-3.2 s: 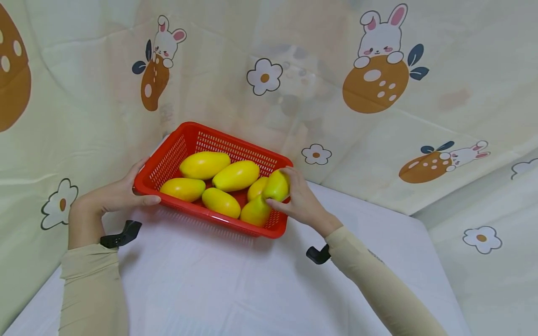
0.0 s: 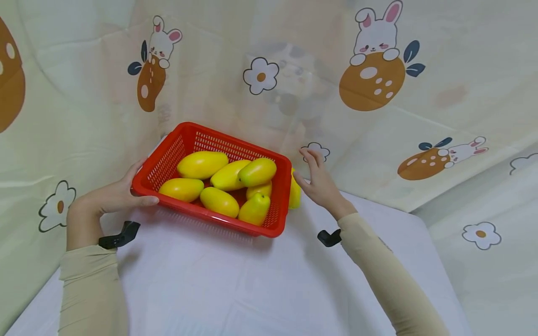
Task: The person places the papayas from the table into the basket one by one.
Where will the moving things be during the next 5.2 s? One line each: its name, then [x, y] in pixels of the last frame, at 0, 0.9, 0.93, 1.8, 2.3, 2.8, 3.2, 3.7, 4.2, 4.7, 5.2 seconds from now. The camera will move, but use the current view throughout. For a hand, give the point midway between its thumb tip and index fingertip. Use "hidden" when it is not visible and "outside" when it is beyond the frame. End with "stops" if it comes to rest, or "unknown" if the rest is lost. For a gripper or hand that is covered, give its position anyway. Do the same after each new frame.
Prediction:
yellow papaya: [293, 189] [293, 189] [293, 189] [292, 188] [290, 187] [291, 188] [293, 192] [296, 198] [299, 199] [300, 203] [301, 206]
right hand: [304, 163] [306, 184] [305, 184] [292, 184] [290, 183] [291, 183] [296, 189] [298, 196] [304, 199] [305, 202] [302, 205]

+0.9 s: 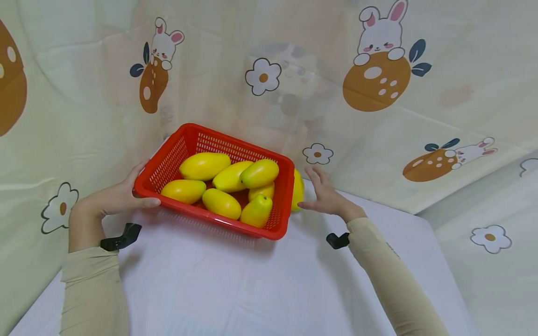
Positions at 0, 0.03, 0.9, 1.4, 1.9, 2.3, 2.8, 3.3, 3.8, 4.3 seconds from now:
yellow papaya: [296, 190] [296, 190] [294, 189] [293, 189] [294, 190] [296, 194] [298, 200] [301, 201] [302, 204] [303, 208]
right hand: [309, 185] [308, 186] [294, 185] [293, 184] [294, 185] [299, 191] [301, 197] [307, 201] [307, 203] [305, 207]

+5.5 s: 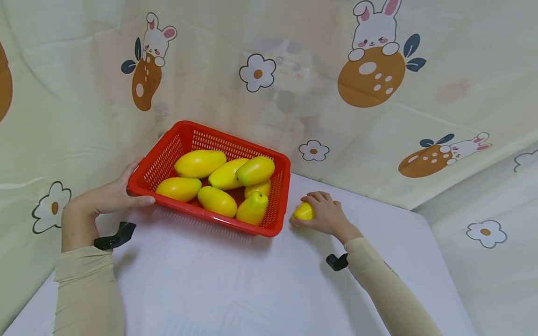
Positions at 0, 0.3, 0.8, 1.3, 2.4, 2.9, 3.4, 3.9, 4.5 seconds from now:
yellow papaya: [305, 212] [308, 213] [310, 213] [312, 211] [314, 203] [307, 199] [299, 197] [291, 195] [285, 195]
right hand: [305, 210] [308, 211] [311, 210] [313, 208] [315, 199] [309, 195] [301, 192] [294, 191] [287, 191]

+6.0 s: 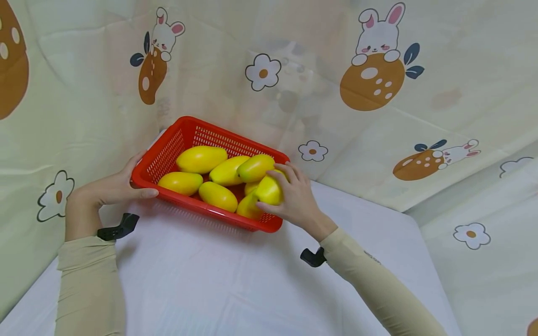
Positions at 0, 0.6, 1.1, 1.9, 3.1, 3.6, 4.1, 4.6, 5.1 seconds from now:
yellow papaya: [270, 190] [263, 188] [257, 186] [244, 185] [226, 184] [222, 187] [221, 186] [224, 180] [227, 178]
right hand: [271, 188] [266, 185] [259, 183] [246, 181] [226, 184] [223, 187] [225, 183] [228, 183] [231, 184]

